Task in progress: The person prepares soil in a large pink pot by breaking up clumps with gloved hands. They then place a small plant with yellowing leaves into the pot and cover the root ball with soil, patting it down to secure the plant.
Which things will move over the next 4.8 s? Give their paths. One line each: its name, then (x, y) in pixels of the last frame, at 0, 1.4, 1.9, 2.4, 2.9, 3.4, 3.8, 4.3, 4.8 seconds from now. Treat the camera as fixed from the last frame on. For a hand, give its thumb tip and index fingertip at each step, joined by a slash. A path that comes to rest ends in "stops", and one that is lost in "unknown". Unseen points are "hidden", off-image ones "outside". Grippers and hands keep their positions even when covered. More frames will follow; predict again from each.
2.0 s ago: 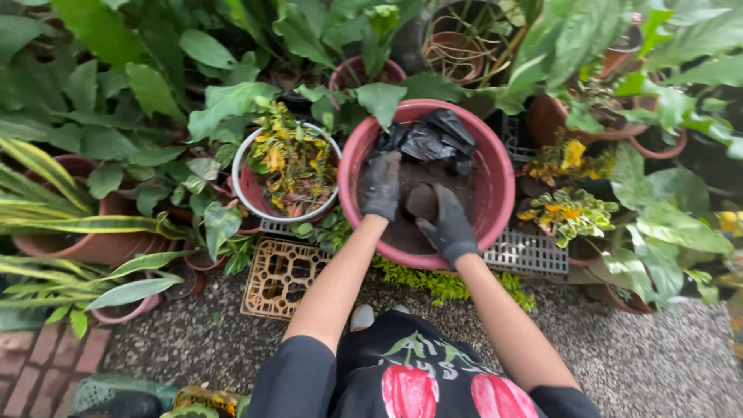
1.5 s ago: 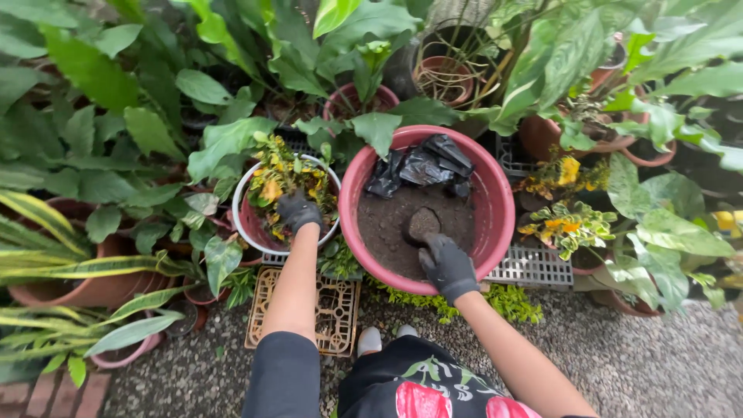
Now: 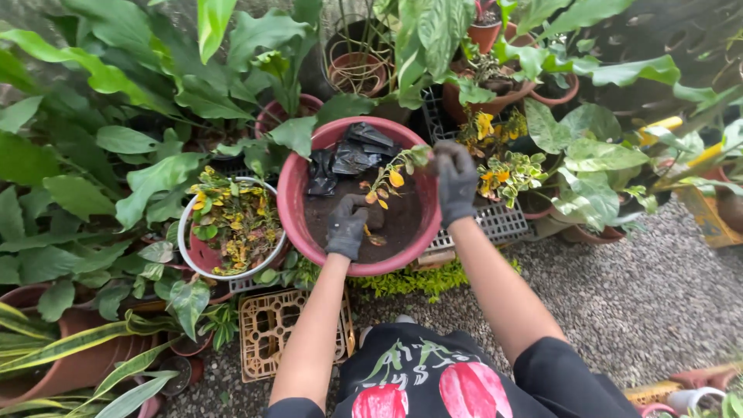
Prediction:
small plant cutting with yellow leaves: (385, 186) (406, 210) (372, 180) (355, 174) (365, 169) (383, 160) (377, 182) (382, 190) (376, 201)
small green leafy sprig: (416, 156) (428, 218) (453, 176) hidden hidden hidden hidden hidden hidden
left hand: (364, 209)/(366, 202) (376, 217)/(378, 212) (353, 207)/(356, 199) (353, 205)/(353, 195) (378, 195)/(375, 185) (364, 198)/(354, 189) (370, 218)/(361, 203) stops
right hand: (441, 157)/(438, 150) (423, 189)/(422, 185) (467, 153)/(465, 150) (431, 132)/(434, 116) (398, 205)/(395, 198) (386, 200)/(386, 192) (382, 210)/(385, 202) (377, 218)/(385, 213) (376, 223)/(382, 224)

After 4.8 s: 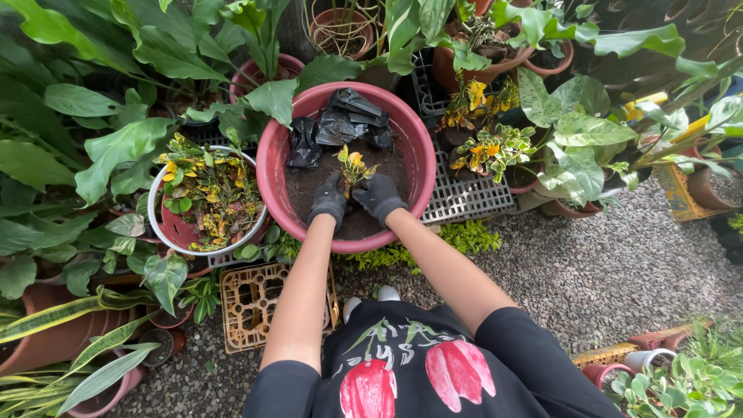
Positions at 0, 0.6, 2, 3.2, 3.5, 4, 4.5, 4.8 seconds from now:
small plant cutting with yellow leaves: (353, 168) (350, 155) (376, 171) (373, 174) (366, 176) (339, 185) (343, 176) (351, 173)
left hand: (342, 183)/(340, 172) (343, 186)/(342, 174) (343, 184)/(339, 172) (346, 179)/(343, 176) (346, 180)/(344, 179) (344, 193)/(338, 187) (347, 187)/(344, 183) (345, 184)/(341, 178)
right hand: (353, 192)/(359, 193) (351, 186)/(354, 183) (353, 182)/(353, 167) (373, 194)/(373, 184) (364, 192)/(365, 182) (347, 187)/(350, 188) (352, 187)/(354, 186) (362, 180)/(365, 177)

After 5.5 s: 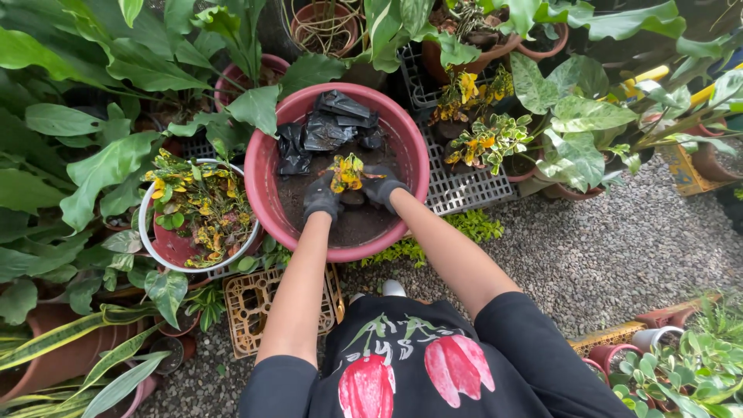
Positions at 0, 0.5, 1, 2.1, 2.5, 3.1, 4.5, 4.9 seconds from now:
left hand: (340, 182)/(338, 172) (356, 196)/(337, 172) (349, 189)/(342, 176) (332, 172)/(329, 169) (360, 178)/(351, 162) (344, 168)/(343, 166) (347, 181)/(340, 168) (342, 182)/(332, 169)
right hand: (355, 181)/(354, 179) (346, 199)/(351, 186) (353, 192)/(351, 188) (363, 156)/(365, 154) (371, 217)/(367, 193) (357, 189)/(359, 193) (368, 179)/(371, 166) (359, 185)/(357, 174)

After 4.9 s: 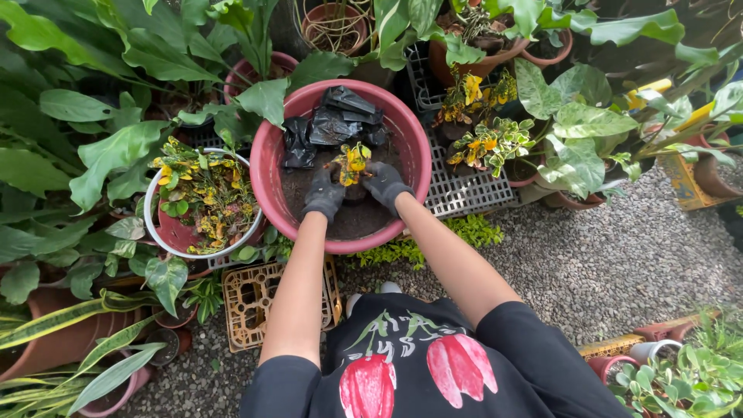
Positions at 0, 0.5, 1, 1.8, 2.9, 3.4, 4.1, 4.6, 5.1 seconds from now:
small plant cutting with yellow leaves: (353, 164) (350, 165) (343, 169) (349, 165) (347, 169) (344, 164) (337, 163) (331, 158) (340, 155)
small black nursery bag filled with soil: (354, 190) (354, 188) (350, 194) (354, 189) (349, 190) (345, 187) (343, 190) (339, 185) (345, 182)
right hand: (362, 181)/(360, 170) (370, 183)/(367, 177) (374, 218)/(371, 211) (361, 171)/(354, 172) (356, 175)/(356, 181) (351, 173)/(346, 171) (345, 178)/(345, 172) (344, 176)/(346, 177) (346, 185)/(346, 166)

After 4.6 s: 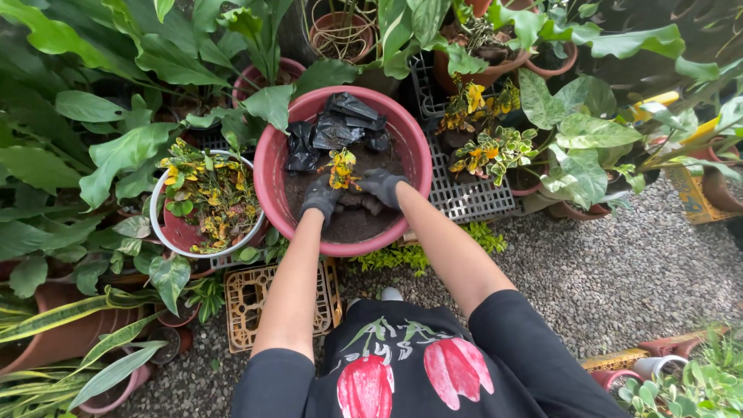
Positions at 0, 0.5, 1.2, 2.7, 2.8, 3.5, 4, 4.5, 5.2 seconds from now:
small plant cutting with yellow leaves: (341, 170) (351, 167) (354, 170) (348, 199) (355, 192) (358, 179) (359, 175) (352, 178) (359, 180)
small black nursery bag filled with soil: (349, 196) (355, 194) (359, 196) (363, 205) stops
left hand: (344, 185)/(338, 178) (357, 188)/(346, 172) (351, 190)/(345, 188) (365, 194)/(363, 180) (358, 190)/(356, 182) (352, 183)/(350, 181) (348, 182)/(341, 178) (347, 181)/(346, 178) (347, 176)/(346, 180)
right hand: (355, 188)/(356, 189) (356, 197)/(357, 177) (364, 198)/(361, 178) (360, 190)/(359, 177) (360, 188)/(359, 175) (367, 183)/(365, 174) (367, 186)/(365, 176) stops

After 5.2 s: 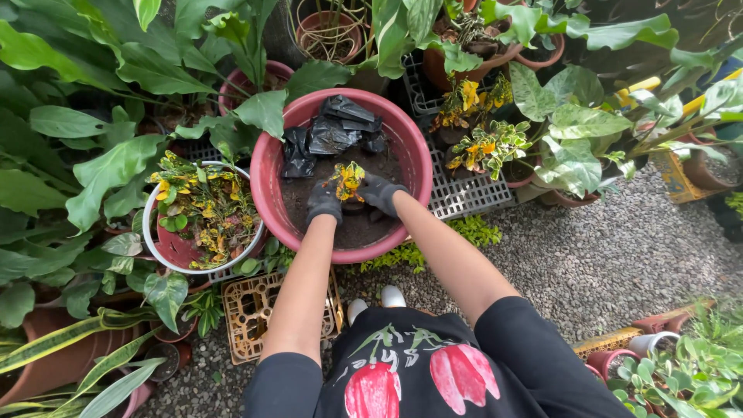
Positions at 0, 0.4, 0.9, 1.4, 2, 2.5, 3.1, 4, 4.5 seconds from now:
small plant cutting with yellow leaves: (348, 181) (347, 176) (344, 175) (347, 175) (348, 171) (351, 145) (341, 137) (323, 146) (314, 148)
left hand: (336, 178)/(335, 181) (336, 181)/(336, 174) (344, 190)/(339, 188) (337, 189)/(344, 194) (336, 198)/(334, 193) (334, 174)/(335, 183) (343, 171)/(345, 166) (354, 179)/(344, 174) (349, 180)/(345, 177)
right hand: (353, 193)/(349, 180) (350, 200)/(356, 171) (355, 192)/(354, 184) (357, 187)/(356, 186) (361, 184)/(361, 184) (379, 165)/(354, 170) (360, 223)/(358, 176) (355, 229)/(360, 177) (352, 226)/(358, 177)

